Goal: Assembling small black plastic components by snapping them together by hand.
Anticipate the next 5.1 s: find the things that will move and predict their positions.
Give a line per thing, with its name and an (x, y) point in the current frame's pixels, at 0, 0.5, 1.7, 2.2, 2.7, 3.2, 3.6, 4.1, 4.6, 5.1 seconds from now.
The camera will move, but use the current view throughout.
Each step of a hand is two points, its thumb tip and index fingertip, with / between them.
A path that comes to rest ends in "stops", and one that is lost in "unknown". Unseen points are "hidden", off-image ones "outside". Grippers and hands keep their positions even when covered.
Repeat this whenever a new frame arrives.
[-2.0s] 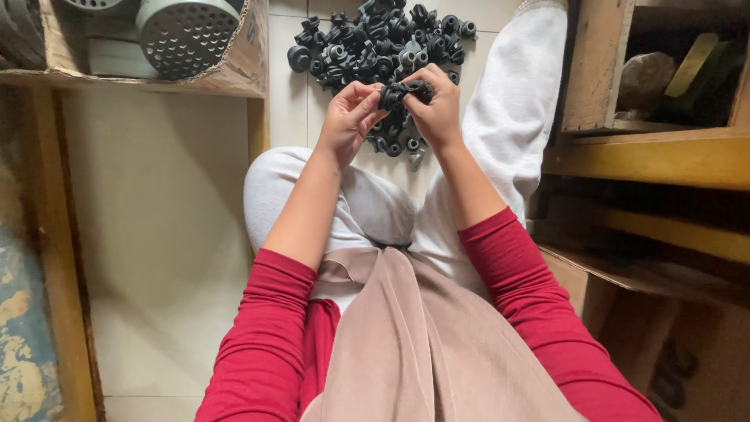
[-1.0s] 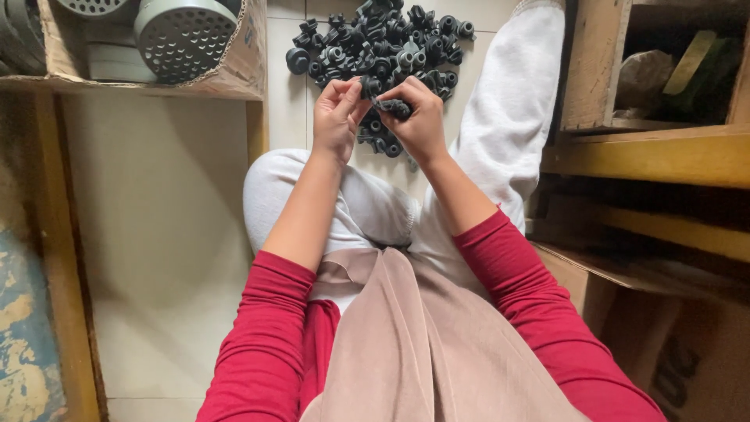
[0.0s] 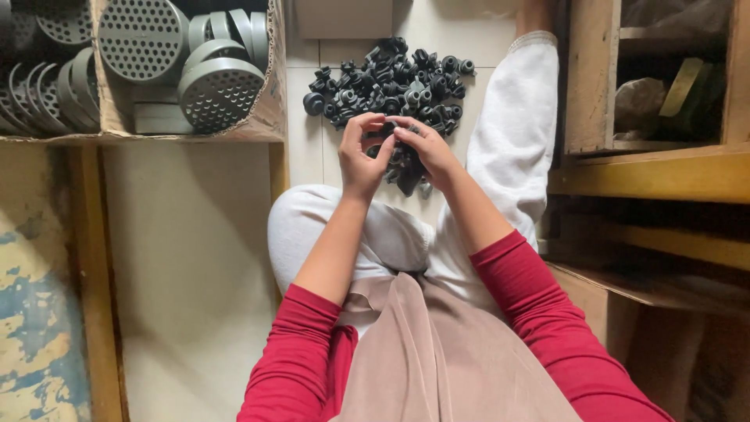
dark cloth rag: (405, 158) (415, 141) (425, 109) (430, 158) (427, 159) (417, 166) (412, 163) (418, 140) (431, 123) (425, 129)
small black plastic fitting: (386, 129) (414, 105) hidden hidden hidden hidden hidden hidden hidden hidden
small black plastic fitting: hidden hidden hidden hidden (383, 158) (403, 133) (401, 129) (395, 121) (401, 130) (398, 135)
left hand: (395, 134)/(381, 116) (373, 128)/(370, 118) (374, 170)/(363, 147) (374, 170)/(365, 156) (382, 165)/(377, 155) (394, 136)/(400, 123) (408, 141)/(397, 116) (399, 130)/(386, 111) (387, 121)/(397, 114) (386, 121)/(400, 127)
right hand: (395, 127)/(386, 116) (424, 90)/(400, 93) (430, 79)/(421, 69) (431, 119)/(419, 123) (420, 115)/(421, 114) (402, 111)/(392, 121) (406, 117)/(399, 121) (411, 113)/(401, 109) (418, 126)/(409, 115) (413, 130)/(403, 126)

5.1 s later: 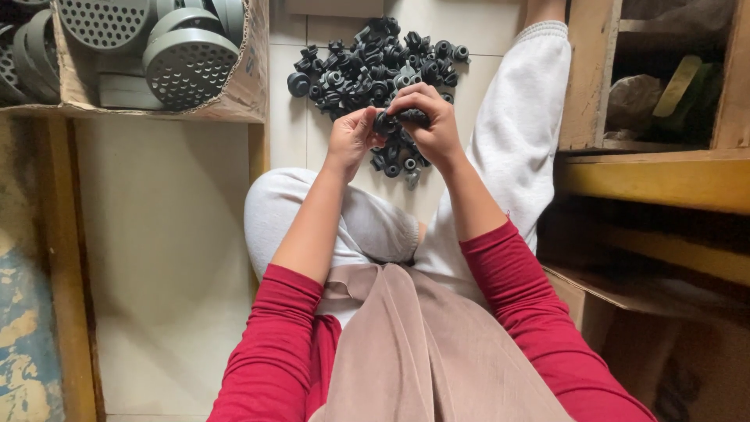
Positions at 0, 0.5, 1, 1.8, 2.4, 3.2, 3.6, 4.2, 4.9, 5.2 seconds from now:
dark cloth rag: (411, 117) (406, 120) (402, 124) (401, 122) (400, 124) (411, 112) (410, 110) (409, 145) (422, 103) (410, 110)
small black plastic fitting: (384, 122) (385, 127) (383, 129) (383, 127) (382, 127) (384, 121) (390, 120) (380, 105) (384, 106) (385, 114)
left hand: (374, 106)/(388, 114) (378, 111)/(389, 125) (380, 107)/(388, 129) (378, 106)/(387, 126) (378, 108)/(385, 129) (376, 105)/(386, 117) (386, 115)/(388, 109) (380, 109)/(373, 89) (374, 108)/(380, 92) (376, 109)/(388, 101)
right hand: (399, 118)/(388, 113) (406, 116)/(387, 115) (398, 119)/(384, 121) (396, 115)/(384, 119) (396, 114)/(386, 120) (405, 114)/(393, 110) (406, 114)/(394, 108) (390, 119)/(391, 117) (408, 102)/(404, 93) (396, 108)/(391, 97)

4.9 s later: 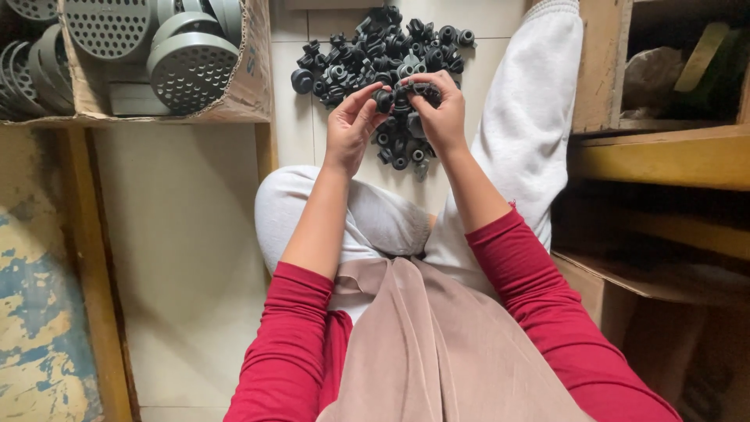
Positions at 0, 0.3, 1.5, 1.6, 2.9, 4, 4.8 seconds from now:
dark cloth rag: (424, 94) (412, 102) (415, 103) (415, 102) (415, 104) (421, 97) (405, 108)
left hand: (375, 103)/(381, 85) (378, 103)/(390, 94) (379, 106)/(385, 93) (378, 106)/(385, 92) (368, 101)/(366, 89) (380, 103)/(379, 94) (374, 104)/(377, 117)
right hand: (410, 94)/(405, 85) (398, 101)/(392, 90) (395, 101)/(397, 93) (395, 101)/(397, 93) (396, 102)/(400, 98) (402, 91)/(403, 84) (388, 100)/(386, 98)

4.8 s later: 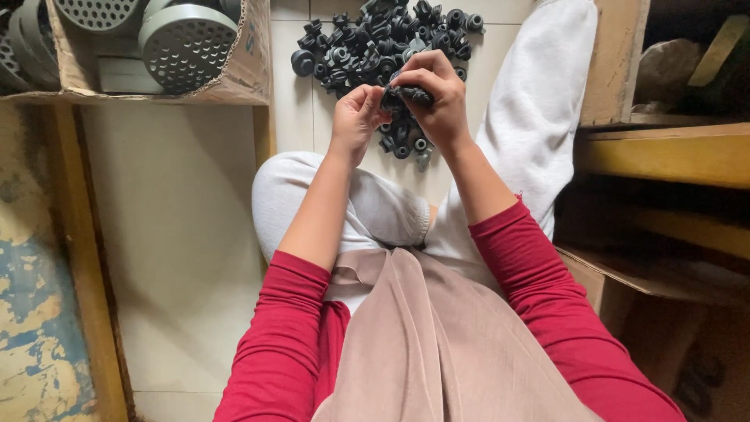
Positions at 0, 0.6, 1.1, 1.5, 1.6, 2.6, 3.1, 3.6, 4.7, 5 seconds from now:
dark cloth rag: (412, 95) (405, 101) (419, 85) (417, 86) (419, 85) (428, 82) (413, 122) (413, 90) (422, 102) (429, 87)
small black plastic fitting: (390, 100) (385, 102) (387, 91) (392, 91) (393, 90) (398, 86) (387, 84) (385, 83) (397, 107) (392, 96)
left hand: (379, 90)/(381, 103) (376, 87)/(376, 107) (370, 86)/(379, 90) (378, 90)/(386, 85) (380, 92)/(385, 82) (391, 97)/(384, 84) (385, 94)/(372, 91) (381, 90)/(374, 89) (389, 99)/(390, 99) (379, 93)/(380, 90)
right hand: (395, 85)/(394, 84) (386, 88)/(386, 87) (400, 77)/(401, 73) (406, 81)/(399, 74) (403, 81)/(401, 73) (408, 79)/(416, 79) (397, 100)/(404, 101) (393, 82)/(397, 75) (411, 95)/(398, 98) (422, 93)/(408, 85)

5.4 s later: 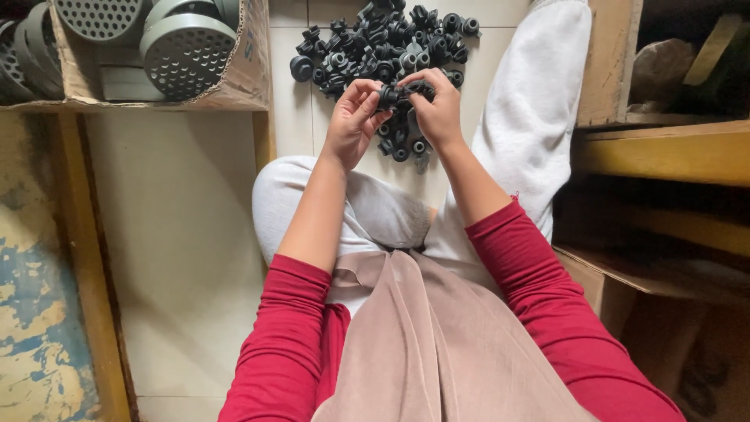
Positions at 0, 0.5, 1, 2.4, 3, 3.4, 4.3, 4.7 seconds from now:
dark cloth rag: (420, 91) (401, 123) (406, 116) (408, 98) (412, 98) (405, 98) (405, 94) (408, 102)
small black plastic fitting: (390, 96) (393, 85) (398, 81) (383, 89) (388, 87) (386, 83) (390, 86) (394, 90)
left hand: (377, 96)/(377, 92) (392, 103)/(375, 72) (402, 105)/(384, 81) (375, 94)/(376, 79) (381, 93)/(382, 83) (376, 93)/(375, 90) (391, 103)/(387, 79) (401, 114)/(395, 93)
right hand: (413, 94)/(401, 87) (411, 72)/(403, 81) (416, 72)/(409, 74) (399, 97)/(396, 89) (397, 93)/(400, 88) (392, 98)/(390, 96) (399, 88)/(392, 86) (399, 90)/(419, 78)

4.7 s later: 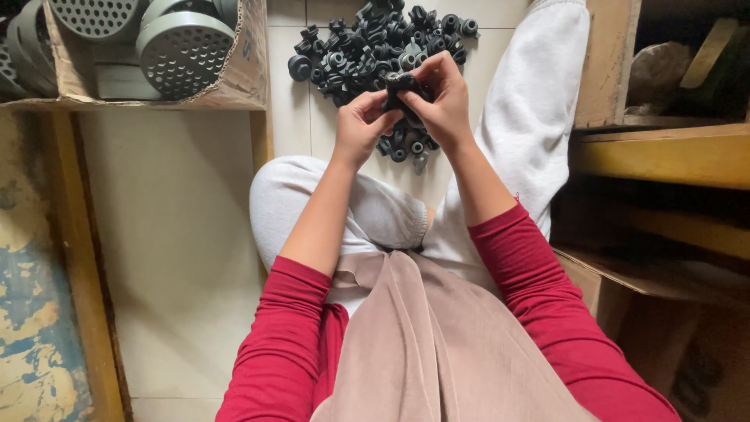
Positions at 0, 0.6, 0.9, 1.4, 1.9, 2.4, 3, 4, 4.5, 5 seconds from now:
dark cloth rag: (408, 101) (408, 108) (423, 102) (427, 93) (424, 94) (418, 106) (420, 92) (425, 76) (416, 87) (423, 124)
small black plastic fitting: (394, 89) (382, 89) (386, 87) (399, 94) (396, 94) (396, 92) (400, 96) (408, 108) (404, 110) (406, 103)
left hand: (400, 113)/(395, 92) (384, 97)/(381, 74) (389, 100)/(384, 68) (399, 107)/(401, 79) (393, 104)/(397, 83) (385, 94)/(396, 77) (398, 109)/(398, 83) (411, 124)/(408, 103) (411, 124)/(403, 107) (407, 119)/(399, 102)
right hand: (399, 89)/(420, 77) (399, 102)/(417, 87) (416, 87)/(433, 74) (417, 94)/(432, 79) (412, 98)/(433, 81) (409, 86)/(427, 73) (411, 92)/(408, 78) (414, 75)/(430, 61) (409, 83)/(416, 73) (421, 80)/(428, 76)

